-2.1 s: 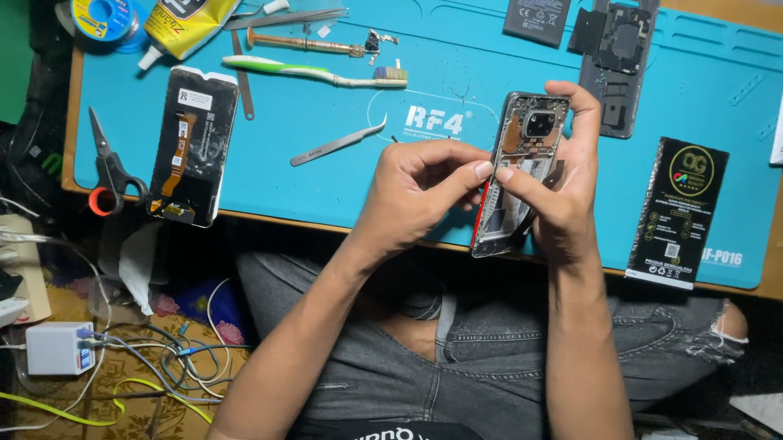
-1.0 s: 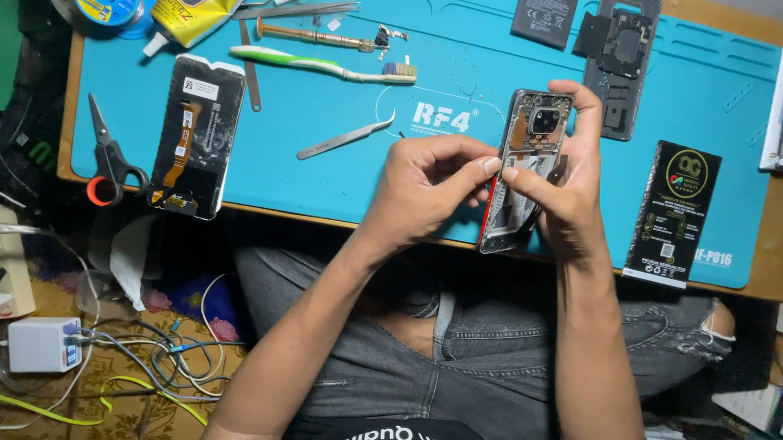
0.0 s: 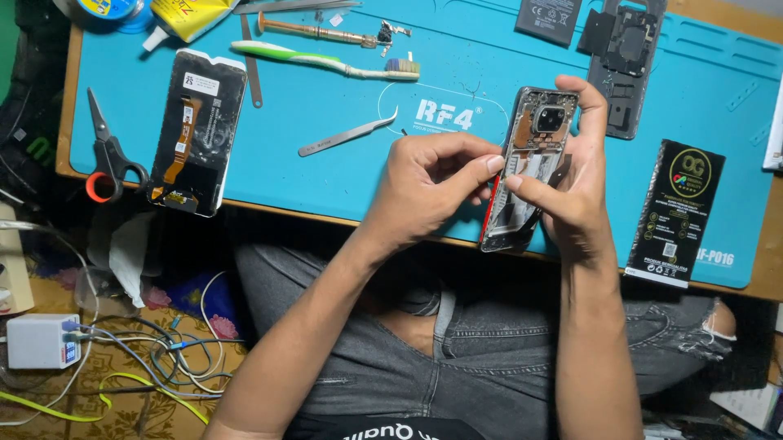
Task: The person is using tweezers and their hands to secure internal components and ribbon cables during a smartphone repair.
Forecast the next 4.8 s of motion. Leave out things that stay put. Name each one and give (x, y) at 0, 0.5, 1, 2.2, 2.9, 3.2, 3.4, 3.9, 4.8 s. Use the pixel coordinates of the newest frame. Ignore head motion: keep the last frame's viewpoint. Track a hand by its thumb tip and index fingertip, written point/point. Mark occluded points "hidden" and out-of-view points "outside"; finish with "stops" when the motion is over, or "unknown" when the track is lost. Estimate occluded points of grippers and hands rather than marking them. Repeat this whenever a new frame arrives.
right hand: (514, 182)/(566, 77) (511, 184)/(569, 78) (520, 178)/(569, 78) (520, 171)/(570, 81) (522, 165)/(578, 80) (517, 158)/(571, 84) (515, 160)/(565, 90) (517, 165)/(563, 89) (517, 157)/(562, 84)

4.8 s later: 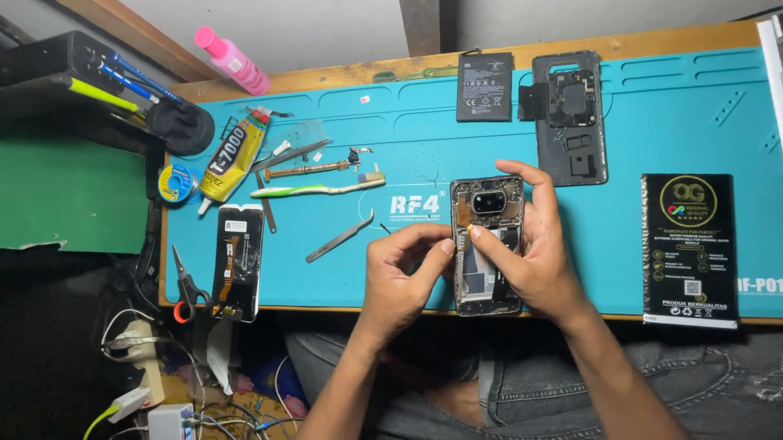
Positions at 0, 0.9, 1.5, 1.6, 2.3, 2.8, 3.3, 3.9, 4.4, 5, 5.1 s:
left hand: (449, 244)/(459, 237) (442, 249)/(453, 236) (444, 250)/(450, 238) (445, 250)/(449, 238) (443, 256)/(445, 241) (442, 257)/(444, 242) (443, 256)/(445, 245) (444, 252)/(442, 248) (447, 255)/(445, 251) (446, 266)/(444, 262) (433, 251)/(431, 245)

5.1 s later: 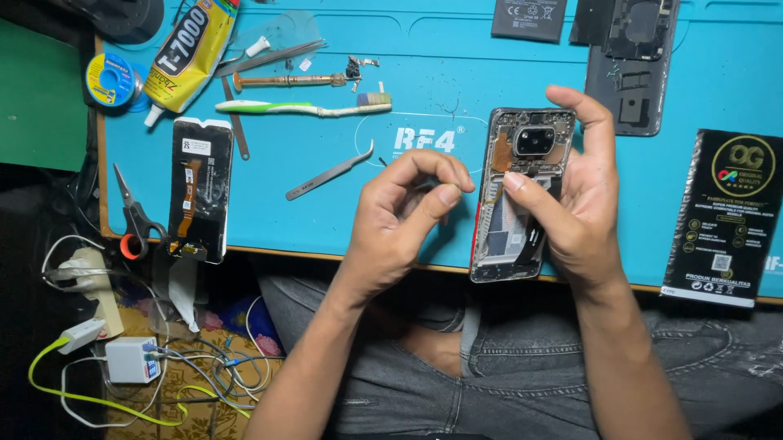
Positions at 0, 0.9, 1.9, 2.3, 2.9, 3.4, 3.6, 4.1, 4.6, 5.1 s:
opened smartphone with exposed internals: (521, 194) (515, 192) (518, 182) (508, 181) (510, 183) (508, 183) (507, 182) (512, 177) (523, 181) (521, 185)
left hand: (456, 195)/(454, 187) (464, 210)/(468, 206) (475, 218)/(477, 195) (469, 220)/(471, 191) (468, 221)/(472, 193) (467, 220)/(469, 192) (468, 222)/(471, 194) (477, 225)/(477, 195) (455, 203)/(466, 185) (454, 196)/(455, 176)
right hand: (513, 182)/(556, 89) (494, 209)/(557, 89) (507, 199)/(515, 163) (491, 187)/(496, 163) (493, 178)/(497, 166) (496, 175)/(500, 166) (500, 183)/(504, 155) (500, 191)/(563, 84) (499, 190)/(572, 82) (500, 189)/(570, 89)

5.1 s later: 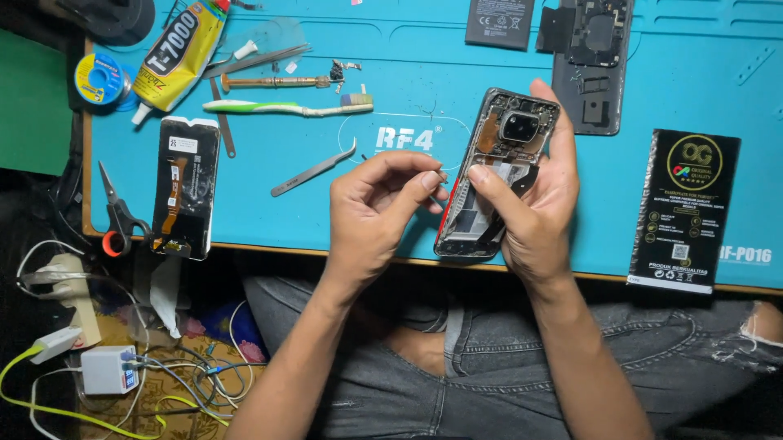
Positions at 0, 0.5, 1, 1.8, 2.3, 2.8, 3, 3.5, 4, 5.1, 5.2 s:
left hand: (434, 182)/(435, 164) (448, 183)/(455, 168) (454, 178)/(464, 174) (453, 168)/(463, 145) (453, 186)/(456, 167) (452, 184)/(454, 170) (449, 183)/(453, 169) (446, 181)/(452, 173) (447, 186)/(453, 182) stops

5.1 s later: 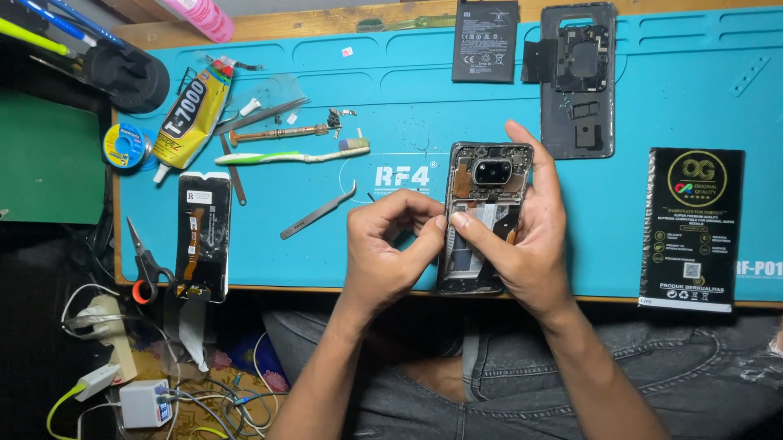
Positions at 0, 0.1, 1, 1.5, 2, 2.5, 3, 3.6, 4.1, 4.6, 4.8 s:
right hand: (460, 224)/(511, 126) (459, 223)/(512, 126) (461, 219)/(512, 132) (468, 220)/(517, 134) (467, 218)/(518, 133) (470, 214)/(523, 133) (470, 214)/(526, 133) (468, 213)/(526, 136) (471, 221)/(510, 134) stops

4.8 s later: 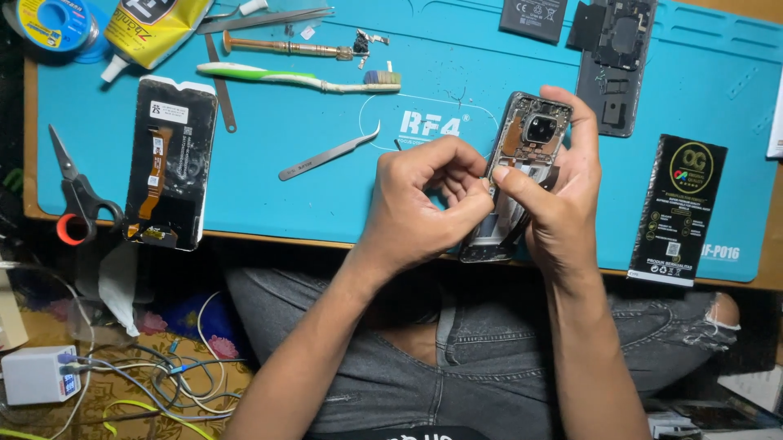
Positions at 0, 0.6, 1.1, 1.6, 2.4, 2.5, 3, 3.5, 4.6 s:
opened smartphone with exposed internals: (515, 177) (515, 176) (518, 175) (518, 174) (526, 181) (527, 181) (525, 181) (544, 172) (546, 170)
left hand: (481, 190)/(482, 185) (483, 190)/(479, 189) (479, 189)/(485, 182) (481, 184)/(486, 179) (483, 186)/(490, 180) (481, 189)/(492, 179) (485, 191)/(489, 184) (502, 195)/(512, 144) (511, 213)/(524, 154)
right hand: (503, 178)/(549, 89) (499, 176)/(549, 90) (503, 178)/(554, 87) (504, 176)/(554, 86) (507, 170)/(572, 92) (510, 169)/(575, 90) (506, 170)/(572, 92) (531, 156)/(600, 91) (537, 153)/(607, 87)

